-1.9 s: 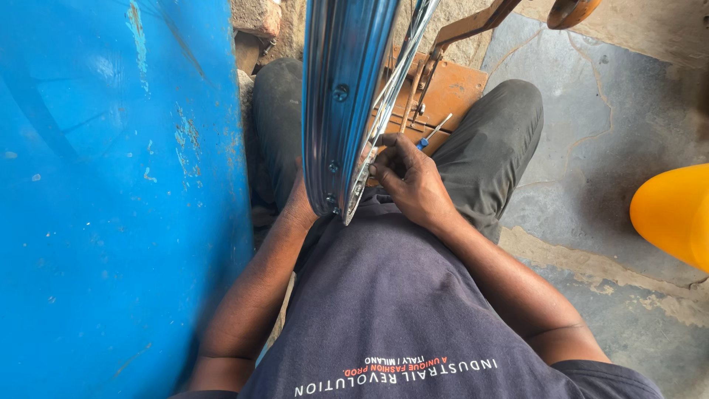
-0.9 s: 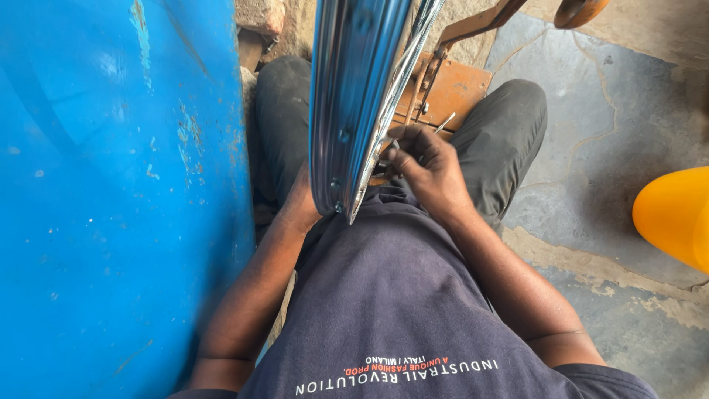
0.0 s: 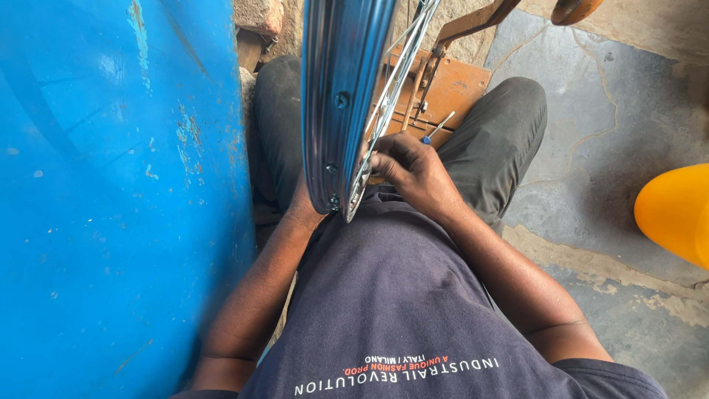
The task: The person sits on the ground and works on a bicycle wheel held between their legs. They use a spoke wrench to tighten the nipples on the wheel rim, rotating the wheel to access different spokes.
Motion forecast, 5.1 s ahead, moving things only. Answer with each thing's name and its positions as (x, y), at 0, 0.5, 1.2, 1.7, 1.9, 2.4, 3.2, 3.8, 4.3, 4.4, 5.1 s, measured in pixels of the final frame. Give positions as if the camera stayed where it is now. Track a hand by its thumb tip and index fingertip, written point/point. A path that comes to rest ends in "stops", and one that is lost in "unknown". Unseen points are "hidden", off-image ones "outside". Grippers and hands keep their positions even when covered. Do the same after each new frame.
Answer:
chrome spoked bicycle wheel: (349, 94) (355, 94) (346, 94) (346, 94) (348, 95) (346, 95) (350, 96) (353, 94) (349, 81) (349, 77) (353, 75)
round metal spoke wrench: (368, 163) (388, 152) (372, 163) (369, 163) (371, 166) (369, 163) (391, 153) (370, 163) stops
right hand: (373, 162)/(375, 154) (389, 149)/(384, 144) (385, 158)/(372, 150) (371, 166)/(380, 153) (377, 165)/(375, 154) (378, 167)/(380, 141) (391, 154)/(386, 142) (377, 156)/(368, 151) (372, 163)/(369, 148) (377, 164)/(368, 147) (379, 161)/(372, 139)

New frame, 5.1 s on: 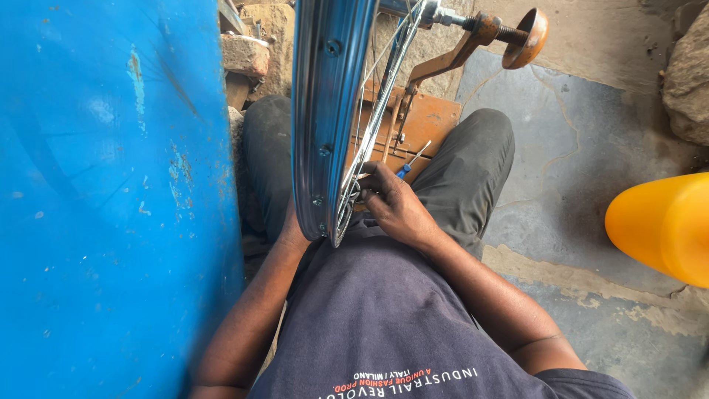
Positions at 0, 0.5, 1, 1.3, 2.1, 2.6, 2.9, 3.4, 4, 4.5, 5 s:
round metal spoke wrench: (353, 191) (355, 191) (354, 191) (352, 191) (356, 189) (354, 191) (354, 188) (354, 192) (376, 188) (374, 188) (371, 181)
left hand: (344, 190)/(342, 181) (340, 187)/(336, 182) (341, 187)/(338, 179) (343, 190)/(336, 174) (347, 189)/(344, 178) (346, 192)/(343, 180) (346, 185)/(343, 185) (349, 199)/(343, 179) (347, 185)/(344, 179) (347, 192)/(344, 179) (345, 206)/(332, 175)
right hand: (361, 190)/(354, 170) (366, 191)/(354, 171) (359, 193)/(349, 174) (356, 193)/(350, 182) (357, 195)/(362, 182) (356, 190)/(351, 181) (356, 197)/(354, 183) (363, 191)/(358, 180) (358, 198)/(361, 177) (361, 185)/(356, 177) (373, 179)/(366, 171)

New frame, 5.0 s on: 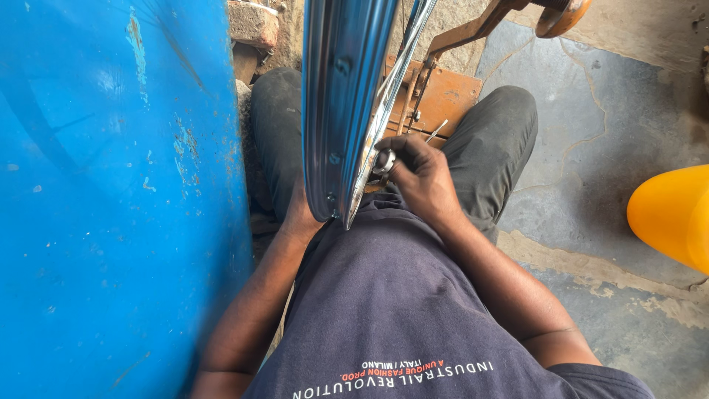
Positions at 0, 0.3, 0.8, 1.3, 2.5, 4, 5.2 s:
round metal spoke wrench: (384, 161) (383, 161) (383, 166) (390, 159) (365, 171) stops
left hand: (356, 187)/(343, 154) (346, 202)/(345, 190) (354, 191)/(351, 173) (348, 196)/(345, 178) (348, 186)/(351, 169) (349, 193)/(348, 184) (353, 192)/(352, 179)
right hand: (386, 159)/(379, 150) (382, 157)/(376, 148) (383, 163)/(378, 153) (389, 158)/(386, 151) (366, 167)/(362, 161) (369, 167)/(366, 154) (374, 165)/(367, 148)

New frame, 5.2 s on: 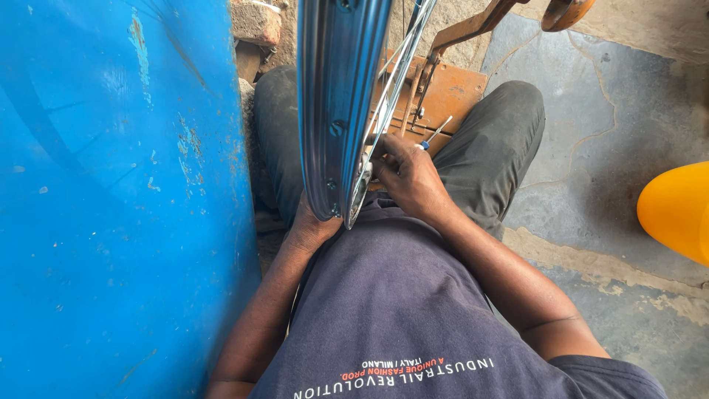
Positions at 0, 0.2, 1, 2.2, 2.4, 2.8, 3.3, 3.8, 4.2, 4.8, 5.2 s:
right hand: (376, 164)/(369, 146) (381, 161)/(370, 152) (373, 166)/(366, 147) (370, 169)/(367, 154) (377, 172)/(361, 159) (380, 161)/(365, 154) (373, 166)/(366, 156) (379, 164)/(369, 153) (368, 171)/(367, 163) (380, 162)/(377, 155) (385, 167)/(379, 150)

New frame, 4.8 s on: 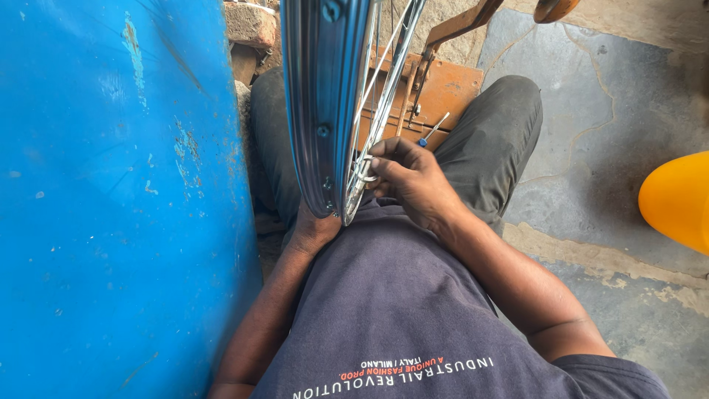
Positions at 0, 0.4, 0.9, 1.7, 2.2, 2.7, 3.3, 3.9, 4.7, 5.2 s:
chrome spoked bicycle wheel: (333, 95) (328, 95) (333, 95) (324, 95) (324, 94) (324, 95) (327, 97) (321, 93) (317, 92) (324, 89)
round metal spoke wrench: (367, 168) (372, 164) (382, 156) (383, 156) (385, 154) (385, 181) (379, 191) (378, 193) hidden hidden
left hand: (351, 189)/(350, 177) (357, 186)/(351, 166) (352, 192)/(345, 171) (367, 187)/(359, 158) (357, 189)/(355, 167) (361, 190)/(353, 165) (364, 197)/(356, 169) (367, 196)/(357, 171) (367, 194)/(359, 170) (349, 195)/(349, 176)
right hand: (376, 158)/(373, 152) (381, 164)/(375, 147) (390, 150)/(381, 142) (388, 149)/(378, 142) (395, 147)/(385, 140) (381, 166)/(374, 162) (372, 176)/(365, 175) (367, 177)/(360, 177) (371, 203)/(356, 179) (379, 168)/(377, 177)

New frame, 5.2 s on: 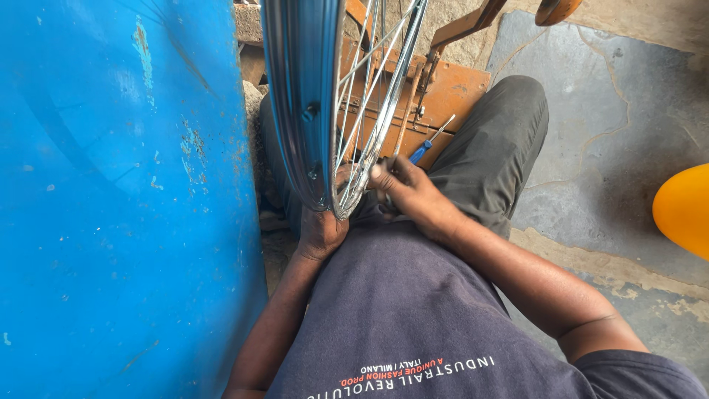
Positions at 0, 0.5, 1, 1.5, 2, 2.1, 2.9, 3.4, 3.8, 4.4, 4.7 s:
chrome spoked bicycle wheel: (323, 91) (328, 92) (333, 95) (343, 84) (327, 75) (325, 87) (319, 80) (328, 72) (330, 75) outside outside
left hand: (346, 195)/(347, 177) (345, 199)/(345, 183) (337, 205)/(336, 190) (324, 243)/(279, 230) (356, 248)/(282, 233) (356, 247)/(283, 235) (298, 226)/(272, 197) (306, 223)/(284, 201) (301, 246)/(259, 230) (326, 234)/(294, 233) (339, 217)/(330, 203)
right hand: (375, 170)/(375, 178) (346, 176)/(352, 172) (350, 186)/(336, 181) (336, 235)/(345, 172) (333, 237)/(310, 197) (332, 232)/(309, 201) (317, 190)/(313, 171) (307, 203)/(303, 187) (321, 203)/(316, 192) (379, 145)/(380, 146) (375, 180)/(370, 166)

